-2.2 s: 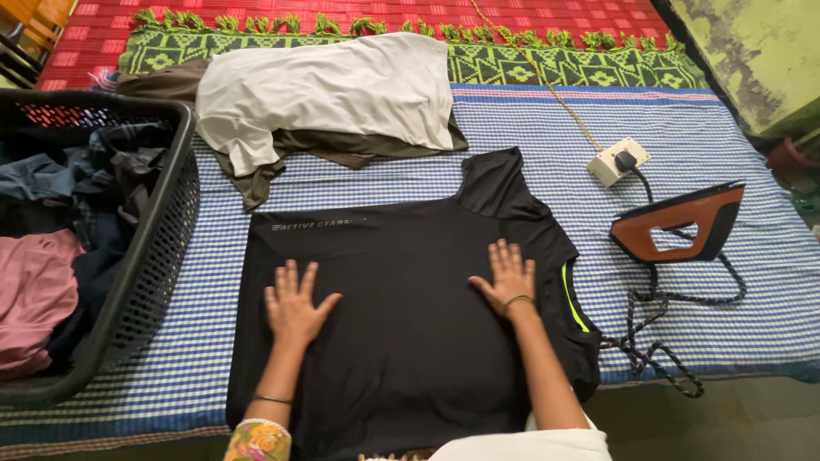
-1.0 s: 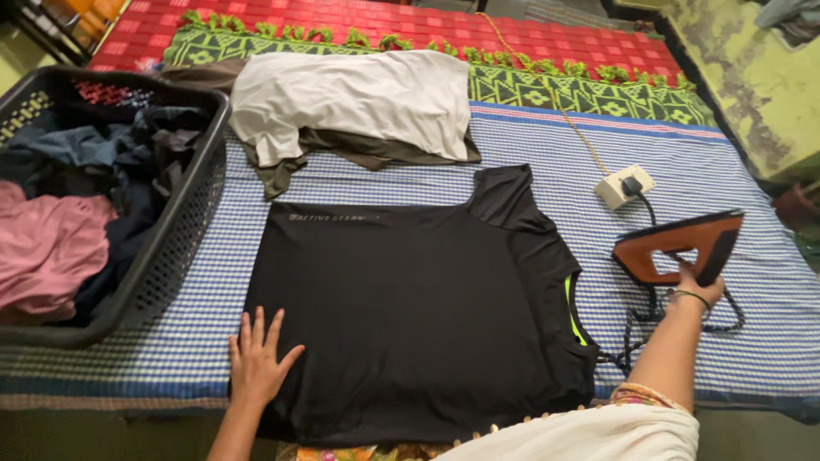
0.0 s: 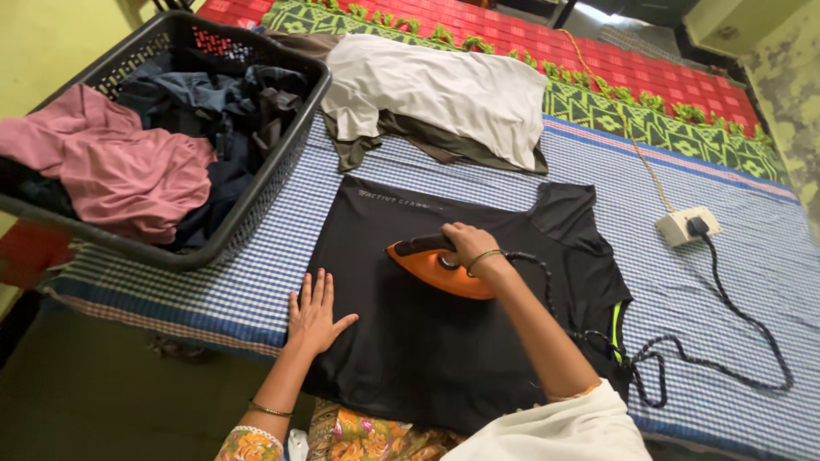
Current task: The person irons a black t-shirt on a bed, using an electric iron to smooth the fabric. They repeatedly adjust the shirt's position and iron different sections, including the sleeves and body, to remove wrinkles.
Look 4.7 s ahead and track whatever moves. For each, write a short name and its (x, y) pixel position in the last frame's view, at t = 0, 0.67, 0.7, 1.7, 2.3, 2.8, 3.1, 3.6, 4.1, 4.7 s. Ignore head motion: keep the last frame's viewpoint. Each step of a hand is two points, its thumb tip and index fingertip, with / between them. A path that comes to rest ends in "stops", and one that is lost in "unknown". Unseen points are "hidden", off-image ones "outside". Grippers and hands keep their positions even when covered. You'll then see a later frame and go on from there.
orange and black electric iron: (442, 266) (419, 255) (414, 253) (449, 271) (408, 223) (482, 251) (473, 240) (403, 206) (417, 220) (442, 242)
right hand: (443, 256)/(446, 234) (416, 243)/(433, 228) (411, 240)/(428, 225) (450, 255)/(472, 246) (407, 203)/(429, 199) (483, 234)/(507, 229) (474, 224)/(496, 217) (397, 191)/(415, 180) (413, 207)/(430, 197) (440, 232)/(455, 217)

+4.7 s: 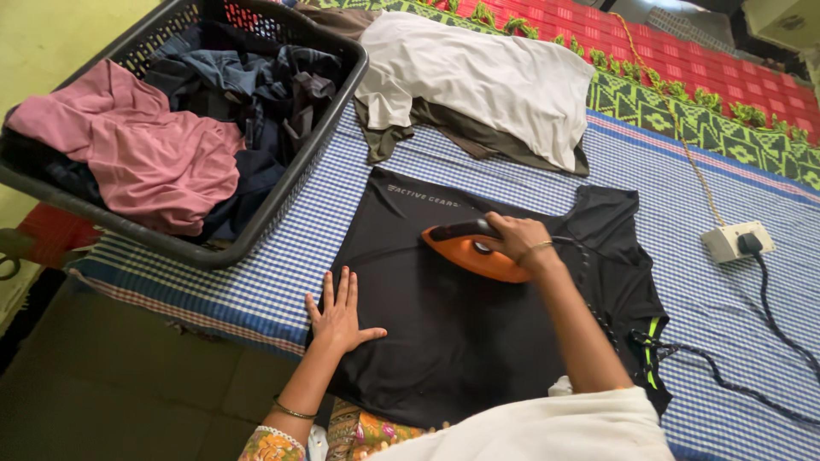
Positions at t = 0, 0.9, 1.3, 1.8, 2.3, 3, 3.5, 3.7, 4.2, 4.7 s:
orange and black electric iron: (477, 250) (462, 271) (457, 270) (395, 248) (530, 272) (580, 287) (487, 242) (460, 233) (479, 251) (590, 301)
right hand: (475, 238)/(492, 223) (463, 258)/(477, 242) (458, 260)/(472, 241) (394, 232)/(414, 218) (538, 254)/(564, 254) (587, 267)/(616, 271) (491, 224)/(514, 222) (462, 217)/(484, 212) (484, 233)/(505, 230) (599, 283)/(628, 287)

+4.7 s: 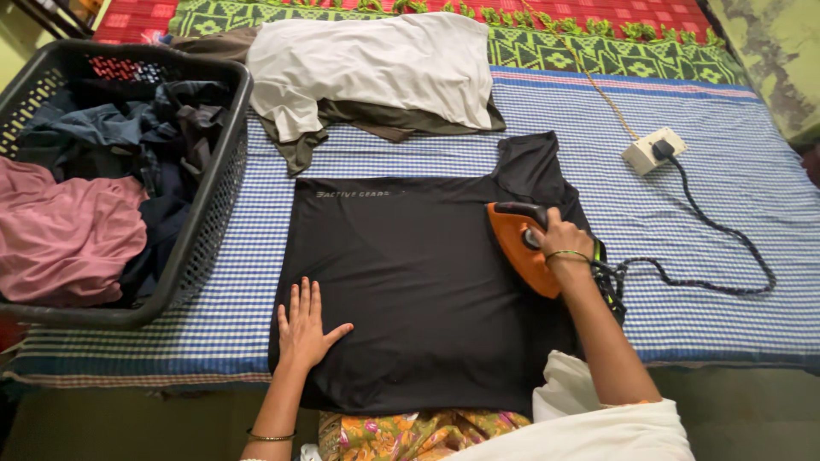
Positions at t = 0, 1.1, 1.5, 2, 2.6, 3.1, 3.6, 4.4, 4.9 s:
orange and black electric iron: (524, 245) (550, 211) (562, 188) (588, 209) (707, 198) (764, 234) (776, 238) (727, 216) (583, 221)
black t-shirt: (433, 292) (433, 292) (433, 292) (433, 292) (433, 292) (433, 292) (429, 277) (423, 278) (423, 287)
left hand: (351, 326)/(311, 282) (506, 362)/(516, 322) (484, 337)/(512, 318) (504, 359)/(516, 318) (570, 284)/(568, 275) (578, 255)/(567, 238) (598, 259)/(598, 231) (632, 323)/(630, 286) (542, 333)/(515, 282)
right hand: (526, 226)/(553, 221) (558, 190)/(584, 190) (571, 166)/(595, 169) (597, 189)/(625, 190) (732, 191)/(763, 193) (801, 235)/outside (819, 237)/outside (763, 211)/(792, 217) (594, 204)/(622, 192)

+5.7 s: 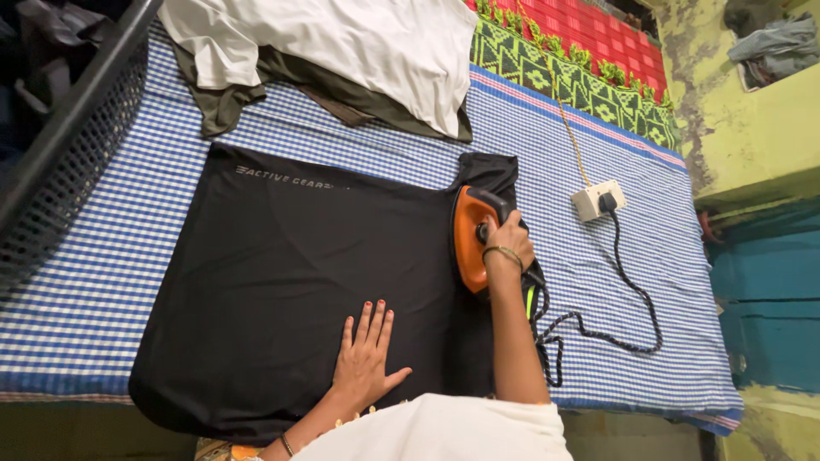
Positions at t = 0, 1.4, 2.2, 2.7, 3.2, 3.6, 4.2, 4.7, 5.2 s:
orange and black electric iron: (479, 236) (504, 220) (532, 258) (424, 271) (340, 262) (333, 266) (351, 289) (274, 248) (276, 208)
left hand: (408, 371)/(387, 312) (403, 378)/(381, 317) (402, 377)/(381, 316) (391, 377)/(375, 325) (385, 374)/(368, 328) (382, 374)/(365, 329) (379, 384)/(378, 351) (379, 381)/(378, 348) (359, 357)/(351, 324)
right hand: (487, 217)/(514, 223) (515, 202)/(540, 209) (544, 239)/(570, 244) (434, 252)/(456, 243) (340, 244)/(363, 228) (332, 251)/(353, 230) (354, 279)/(367, 250) (268, 231)/(290, 207) (270, 188)/(297, 172)

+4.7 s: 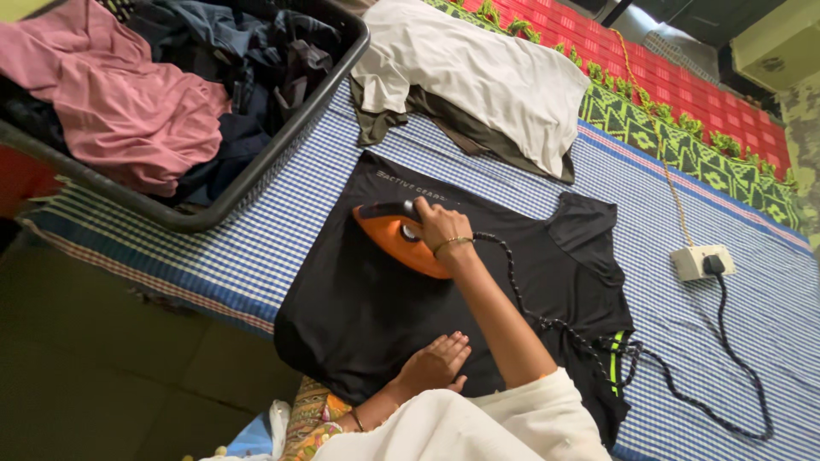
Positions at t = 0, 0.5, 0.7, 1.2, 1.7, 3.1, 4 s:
orange and black electric iron: (402, 236) (408, 206) (411, 210) (475, 265) (455, 267) (450, 232) (486, 288)
left hand: (462, 379)/(466, 348) (447, 352)/(446, 320) (404, 328)/(371, 281) (367, 335)/(322, 281) (364, 338)/(314, 277) (360, 342)/(308, 282) (360, 343)/(307, 283)
right hand: (402, 221)/(422, 206) (408, 189)/(430, 181) (413, 192)/(435, 186) (478, 250)/(498, 237) (459, 255)/(473, 236) (458, 208)/(481, 209) (499, 273)/(522, 273)

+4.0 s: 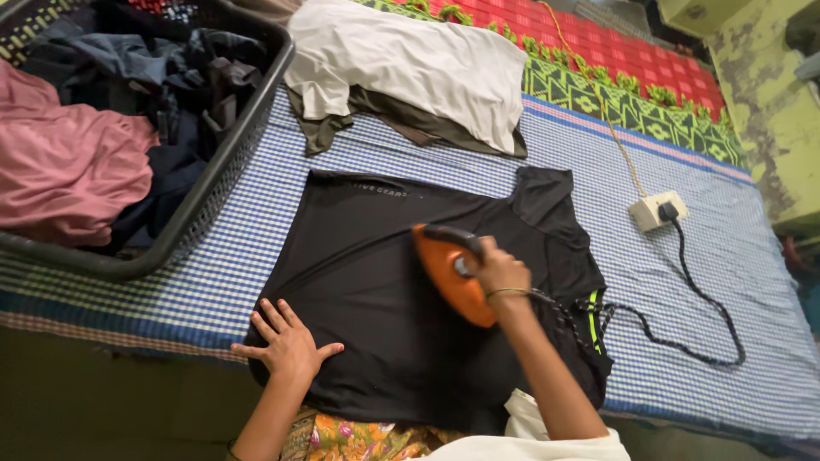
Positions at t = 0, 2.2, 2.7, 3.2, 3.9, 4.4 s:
orange and black electric iron: (455, 270) (706, 275) (712, 276) (716, 274) (719, 291) (719, 291)
black t-shirt: (429, 310) (429, 310) (429, 310) (429, 310) (429, 310) (430, 291)
right hand: (464, 254)/(487, 249) (681, 286)/(705, 290) (683, 287)/(712, 291) (690, 288)/(757, 307) (608, 239)/(616, 236) (553, 245)/(572, 243)

